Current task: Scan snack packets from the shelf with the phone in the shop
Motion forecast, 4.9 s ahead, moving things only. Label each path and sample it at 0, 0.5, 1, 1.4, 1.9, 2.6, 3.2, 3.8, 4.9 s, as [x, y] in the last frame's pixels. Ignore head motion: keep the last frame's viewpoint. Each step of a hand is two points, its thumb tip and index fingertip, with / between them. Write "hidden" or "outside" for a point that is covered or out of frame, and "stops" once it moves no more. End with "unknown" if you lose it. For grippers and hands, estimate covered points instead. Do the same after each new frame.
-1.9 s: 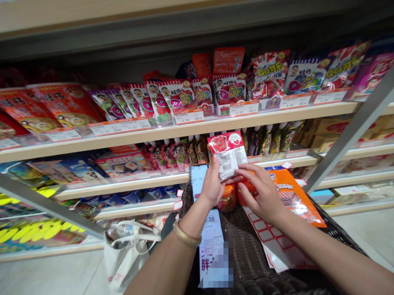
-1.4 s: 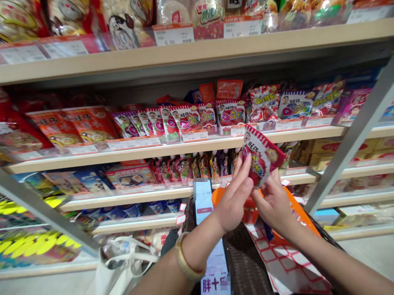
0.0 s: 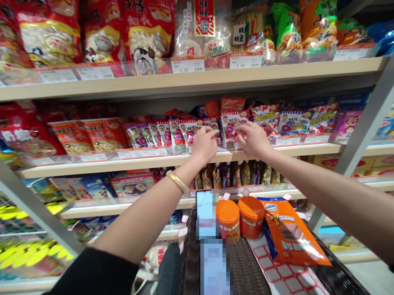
pink QQ gummy candy packet: [191, 134] [192, 133] [202, 110] [241, 170] [242, 187] [243, 188] [243, 188] [257, 180] [235, 182]
left hand: [212, 138]/[219, 131] [187, 144]/[192, 136] [196, 129]/[197, 108] [235, 178]/[233, 162] [235, 190]/[233, 177] [234, 191]/[232, 177] [234, 190]/[233, 178] [250, 201]/[246, 185] [227, 185]/[235, 185]
right hand: [238, 134]/[233, 133] [203, 141]/[200, 140] [211, 127]/[209, 108] [247, 183]/[247, 165] [249, 191]/[246, 182] [249, 195]/[247, 181] [249, 195]/[257, 177] [254, 193]/[262, 187] [241, 215]/[231, 203]

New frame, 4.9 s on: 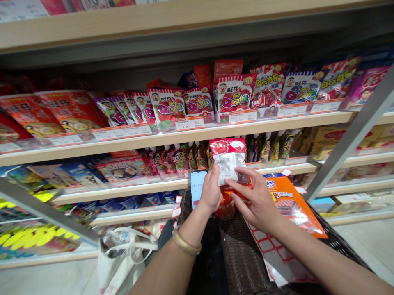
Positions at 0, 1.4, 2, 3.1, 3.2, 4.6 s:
pink QQ gummy candy packet: [228, 160] [227, 159] [250, 146] [227, 90] [228, 91] [229, 94]
left hand: [219, 163]/[229, 164] [218, 162]/[229, 164] [238, 168]/[241, 147] [216, 108]/[221, 93] [216, 108]/[221, 93] [215, 110]/[222, 103]
right hand: [235, 193]/[224, 181] [239, 190]/[230, 183] [240, 185]/[250, 159] [243, 104]/[236, 101] [242, 104]/[236, 101] [245, 107]/[241, 110]

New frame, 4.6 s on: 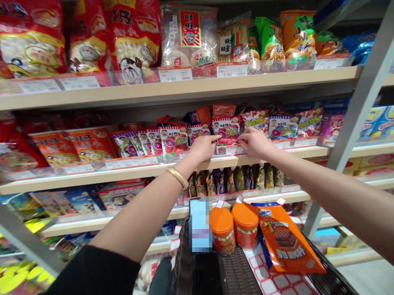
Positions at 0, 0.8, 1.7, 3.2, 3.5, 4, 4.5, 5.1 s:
pink QQ gummy candy packet: [174, 140] [176, 140] [232, 179] [235, 189] [235, 189] [235, 189] [237, 187] [233, 190]
left hand: [215, 144]/[221, 138] [167, 156]/[172, 145] [232, 195]/[226, 174] [232, 209]/[228, 182] [234, 205]/[227, 182] [235, 205]/[227, 182] [232, 205]/[231, 186] [237, 204]/[236, 197]
right hand: [241, 142]/[237, 143] [185, 148]/[183, 144] [239, 195]/[238, 178] [244, 202]/[242, 184] [246, 202]/[242, 184] [246, 202]/[244, 183] [241, 202]/[245, 196] [235, 218]/[230, 207]

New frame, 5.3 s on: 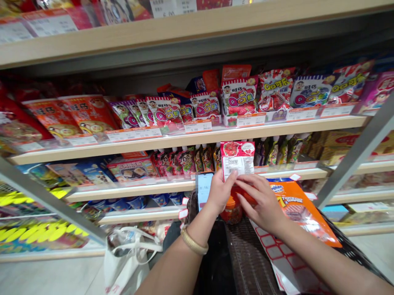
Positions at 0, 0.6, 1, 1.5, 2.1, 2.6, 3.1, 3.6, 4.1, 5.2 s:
pink QQ gummy candy packet: [238, 161] [233, 161] [233, 161] [235, 161] [235, 161] [247, 138] [207, 84] [203, 97] [205, 101] [205, 103]
left hand: [237, 170]/[238, 166] [226, 163]/[233, 165] [226, 163]/[232, 166] [225, 163]/[233, 167] [225, 164]/[234, 168] [251, 170]/[253, 145] [194, 111]/[194, 99] [190, 114]/[194, 110] [195, 116]/[197, 114] [178, 110]/[187, 108]
right hand: [240, 193]/[232, 182] [244, 193]/[232, 182] [242, 193]/[231, 183] [243, 193]/[231, 180] [244, 193]/[234, 181] [247, 168]/[255, 148] [212, 102]/[214, 102] [212, 106]/[220, 99] [215, 109]/[215, 103] [205, 108]/[207, 111]

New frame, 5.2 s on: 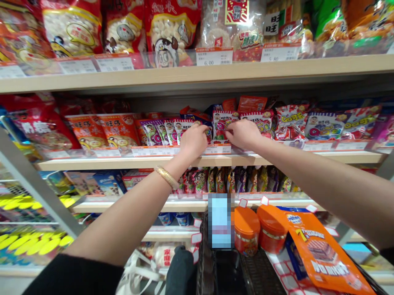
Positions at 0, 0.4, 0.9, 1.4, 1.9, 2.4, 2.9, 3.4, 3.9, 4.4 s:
pink QQ gummy candy packet: [183, 129] [191, 134] [211, 112] [266, 171] [260, 185] [261, 186] [262, 185] [263, 186] [264, 184] [279, 185]
left hand: [202, 132]/[209, 130] [180, 144]/[185, 133] [199, 139]/[202, 114] [260, 183]/[263, 166] [261, 195]/[255, 179] [264, 198]/[256, 178] [266, 198]/[256, 178] [266, 198]/[257, 179] [265, 201]/[260, 180] [258, 201]/[263, 186]
right hand: [226, 132]/[226, 134] [203, 140]/[197, 135] [221, 130]/[217, 114] [273, 190]/[269, 174] [268, 202]/[264, 186] [271, 203]/[270, 181] [272, 203]/[273, 178] [271, 203]/[276, 178] [273, 201]/[277, 191] [278, 201]/[286, 196]

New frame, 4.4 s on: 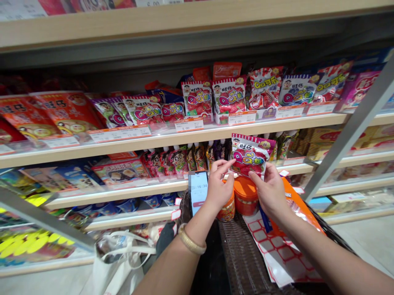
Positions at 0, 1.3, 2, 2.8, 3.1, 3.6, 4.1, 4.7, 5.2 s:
pink QQ gummy candy packet: [251, 157] [228, 159] [226, 159] [226, 159] [226, 159] [226, 159] [226, 159] [229, 155] [226, 121]
left hand: [231, 173]/[236, 159] [226, 163]/[233, 169] [220, 161]/[231, 167] [218, 160]/[230, 164] [217, 161]/[230, 165] [217, 161]/[231, 166] [217, 162]/[231, 167] [230, 165]/[239, 174] [208, 149]/[211, 133]
right hand: [248, 170]/[256, 166] [237, 187]/[227, 179] [236, 190]/[225, 182] [237, 190]/[225, 180] [237, 190]/[226, 181] [237, 190]/[226, 181] [237, 190]/[225, 181] [238, 185]/[237, 171] [232, 140]/[234, 136]

